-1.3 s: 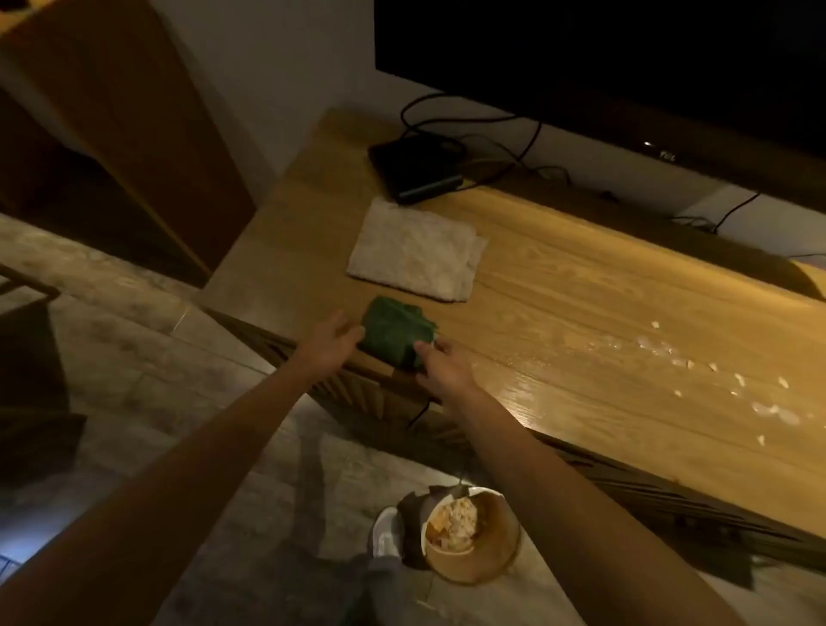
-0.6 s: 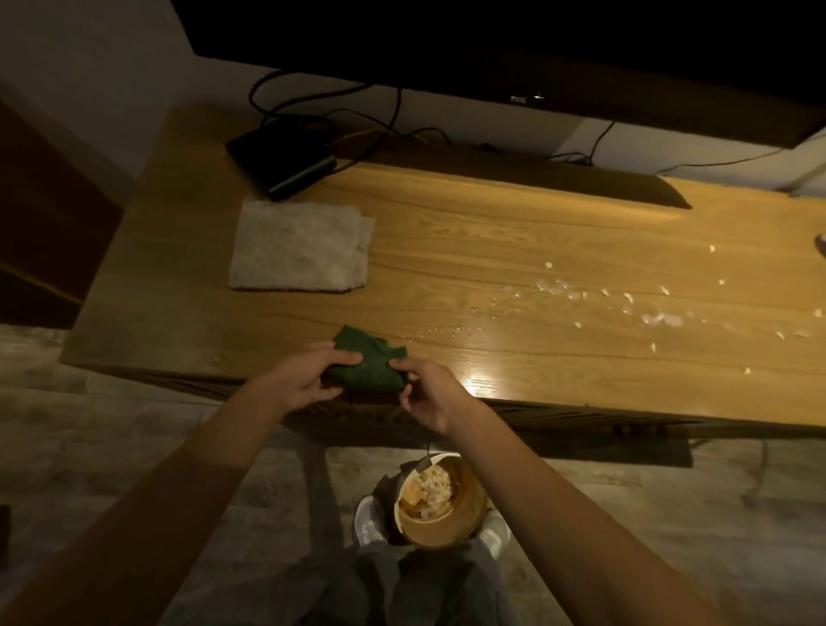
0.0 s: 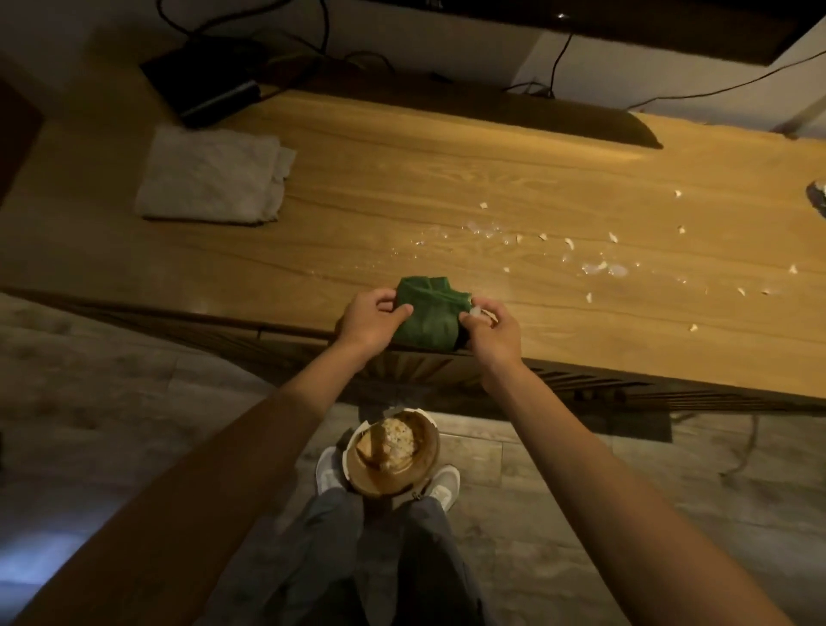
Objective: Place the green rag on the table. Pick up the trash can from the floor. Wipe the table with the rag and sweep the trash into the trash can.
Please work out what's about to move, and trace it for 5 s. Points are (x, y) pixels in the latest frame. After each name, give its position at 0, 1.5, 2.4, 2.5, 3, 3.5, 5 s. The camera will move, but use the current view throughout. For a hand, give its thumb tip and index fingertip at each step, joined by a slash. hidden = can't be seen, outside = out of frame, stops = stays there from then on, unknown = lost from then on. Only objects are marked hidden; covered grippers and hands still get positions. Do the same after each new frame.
green rag: (430, 314) hidden hidden hidden (421, 339) (422, 331) (335, 143)
white trash can: (391, 453) (391, 453) (393, 490) (397, 500) (352, 520) (310, 484) (301, 411)
left hand: (410, 306)/(399, 299) (378, 497)/(374, 504) (387, 531)/(377, 529) (395, 545)/(382, 544) (349, 561)/(341, 555) (295, 520)/(273, 532) (287, 445)/(307, 464)
right hand: (462, 314)/(470, 300) (425, 464)/(435, 463) (432, 509)/(438, 517) (436, 526)/(445, 536) (397, 578)/(399, 585) (427, 373)/(425, 340) (328, 141)/(320, 137)

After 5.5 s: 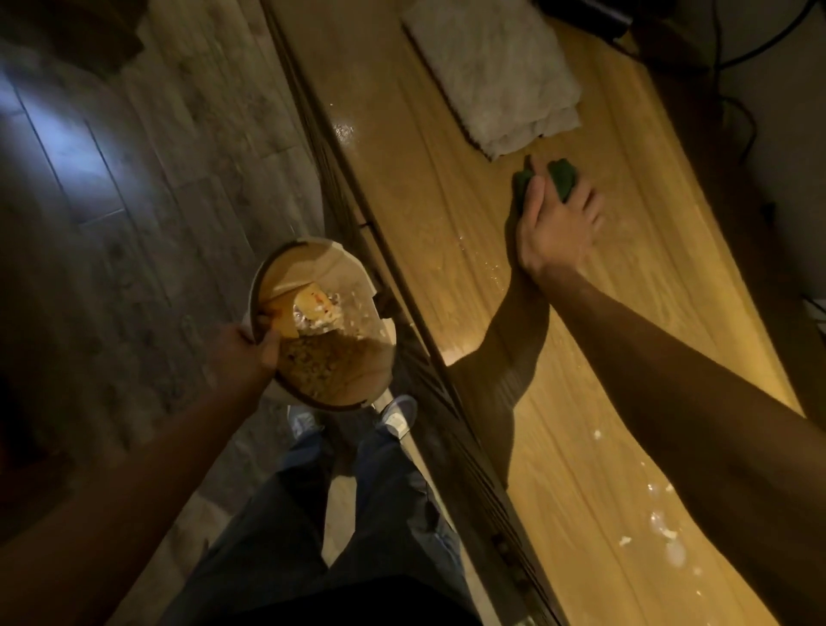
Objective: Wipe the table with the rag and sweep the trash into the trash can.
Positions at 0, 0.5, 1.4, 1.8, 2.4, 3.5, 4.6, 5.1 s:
green rag: (545, 188) (353, 306) (695, 192) (681, 213) (480, 301) (753, 345) (454, 487) (724, 318)
white trash can: (321, 325) (302, 327) (337, 358) (346, 367) (357, 395) (384, 439) (399, 490) (395, 471)
left hand: (276, 329)/(262, 340) (254, 331)/(243, 345) (276, 366)/(261, 386) (294, 374)/(275, 384) (308, 399)/(296, 408) (336, 472)/(329, 484) (357, 524)/(345, 521) (354, 506)/(338, 516)
right hand: (543, 181)/(543, 159) (352, 317)/(349, 275) (709, 175)/(724, 159) (709, 189)/(706, 189) (478, 290)/(480, 272) (763, 330)/(772, 327) (443, 475)/(442, 448) (717, 301)/(711, 291)

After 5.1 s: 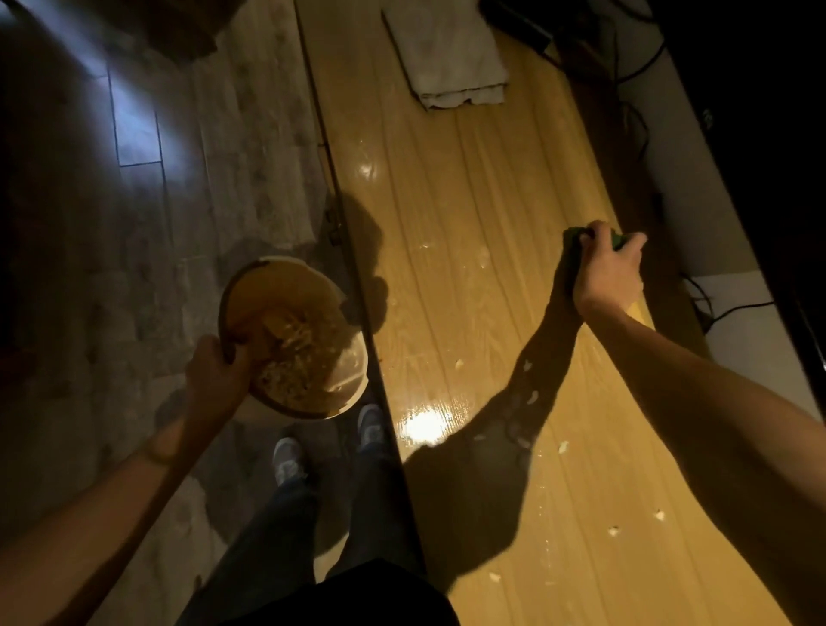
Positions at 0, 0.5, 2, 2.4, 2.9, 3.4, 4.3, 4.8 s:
green rag: (587, 250) (510, 236) (659, 356) (585, 365) (294, 429) (450, 407) (595, 430) (308, 483)
white trash can: (293, 338) (297, 345) (301, 409) (315, 417) (309, 426) (309, 452) (321, 477) (303, 491)
left hand: (244, 342)/(232, 361) (250, 350)/(235, 367) (252, 421)/(236, 431) (265, 431)/(245, 444) (262, 438)/(244, 433) (263, 456)/(242, 457) (274, 497)/(254, 498) (255, 498)/(241, 507)
right hand: (581, 234)/(584, 232) (512, 249)/(519, 219) (669, 351)/(672, 333) (587, 375)/(598, 344) (280, 452)/(278, 414) (454, 417)/(459, 380) (591, 447)/(606, 412) (278, 505)/(292, 473)

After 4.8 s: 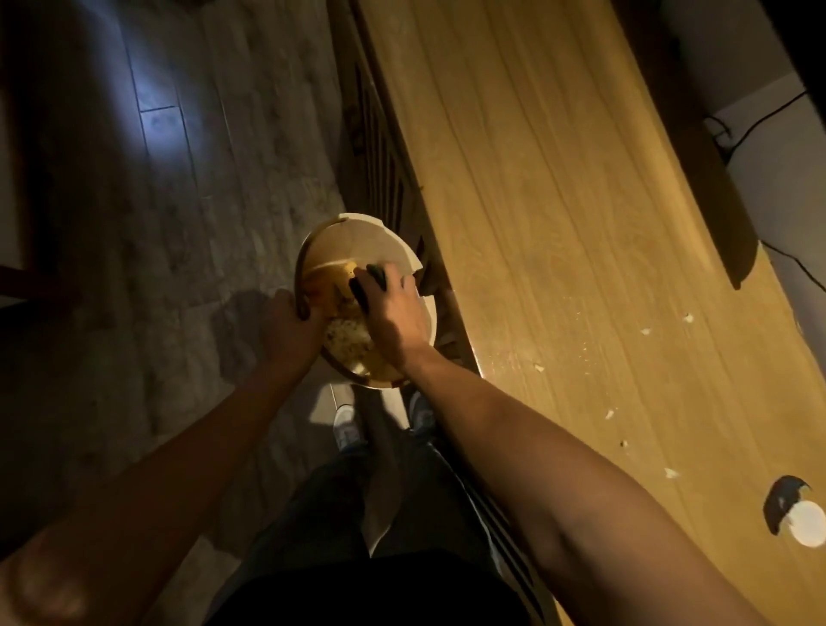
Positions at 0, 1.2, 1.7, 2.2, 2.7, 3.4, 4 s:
green rag: (366, 287) (738, 305) (481, 328) (548, 301) (692, 262) (443, 337) (782, 353)
white trash can: (361, 301) (396, 351) (399, 360) (397, 357) (394, 333) (400, 367) (418, 407)
left hand: (320, 301)/(307, 314) (359, 355)/(340, 363) (363, 360)/(345, 372) (357, 360)/(338, 365) (359, 341)/(338, 357) (366, 365)/(343, 381) (390, 407)/(361, 419)
right hand: (342, 301)/(351, 280) (733, 328)/(738, 290) (475, 354)/(475, 311) (557, 315)/(559, 277) (694, 282)/(709, 246) (439, 361)/(435, 318) (784, 376)/(790, 341)

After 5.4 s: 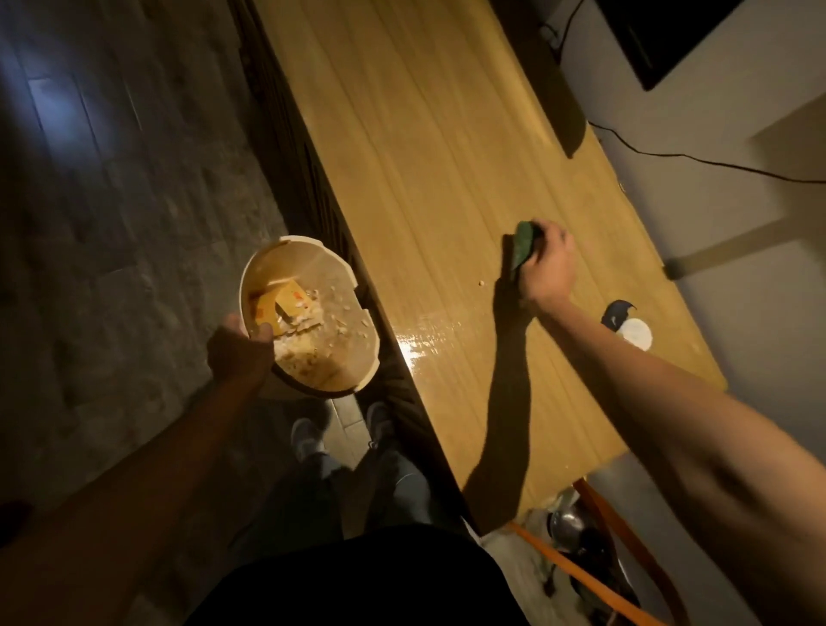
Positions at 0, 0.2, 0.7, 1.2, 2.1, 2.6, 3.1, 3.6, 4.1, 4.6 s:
green rag: (524, 245) (615, 242) (577, 266) (322, 344) (609, 277) (339, 417) (495, 375) (594, 357) (407, 440) (692, 353)
white trash can: (308, 318) (310, 324) (328, 343) (315, 354) (345, 384) (339, 414) (340, 450) (353, 454) (367, 459) (378, 487)
left hand: (265, 326)/(252, 330) (268, 335)/(255, 344) (299, 344)/(282, 367) (284, 368)/(271, 376) (300, 393)/(302, 412) (302, 431)/(287, 432) (296, 470)/(279, 466) (313, 481)/(301, 484) (332, 488)/(318, 481) (334, 512)/(329, 522)
right hand: (538, 254)/(537, 227) (630, 254)/(631, 227) (577, 292)/(581, 251) (328, 357)/(312, 334) (614, 300)/(613, 265) (346, 425)/(337, 396) (507, 383)/(504, 349) (596, 378)/(601, 342) (414, 458)/(393, 425) (708, 372)/(719, 336)

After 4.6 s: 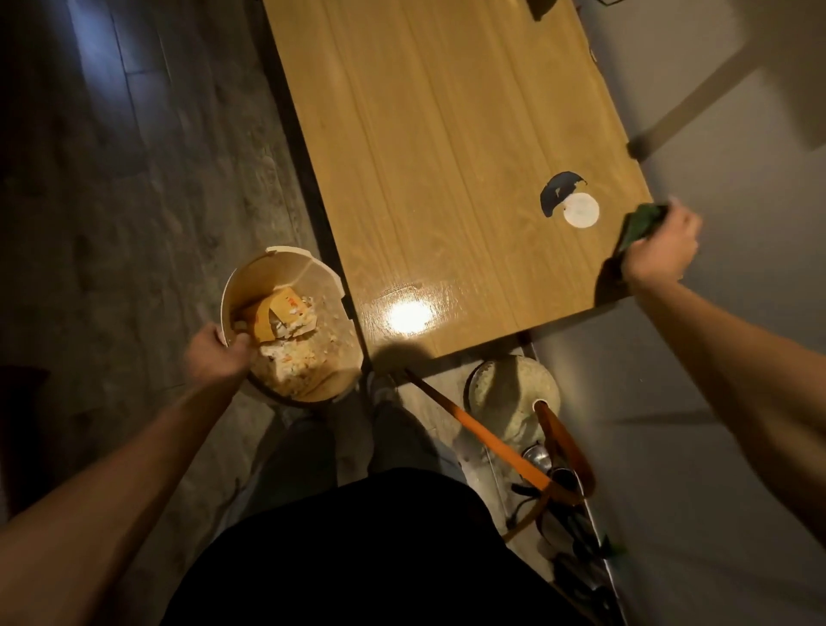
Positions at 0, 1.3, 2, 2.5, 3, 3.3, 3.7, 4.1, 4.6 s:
green rag: (640, 228) (565, 267) (526, 286) (287, 388) (239, 279) (213, 194) (153, 82) (128, 9) (198, 61)
white trash can: (292, 327) (297, 380) (293, 374) (264, 363) (168, 311) (140, 225) (124, 112) (111, 42) (184, 77)
left hand: (242, 336)/(235, 342) (255, 393)/(243, 390) (257, 404)/(248, 410) (226, 385)/(217, 391) (125, 325)/(117, 331) (88, 237)/(84, 240) (76, 120)/(78, 128) (77, 59)/(68, 56) (158, 84)/(156, 88)
right hand: (653, 247)/(672, 209) (584, 273)/(599, 241) (536, 298)/(538, 264) (300, 395)/(282, 356) (241, 266)/(255, 227) (203, 190)/(233, 149) (153, 84)/(161, 56) (129, 14)/outside (196, 60)/(209, 53)

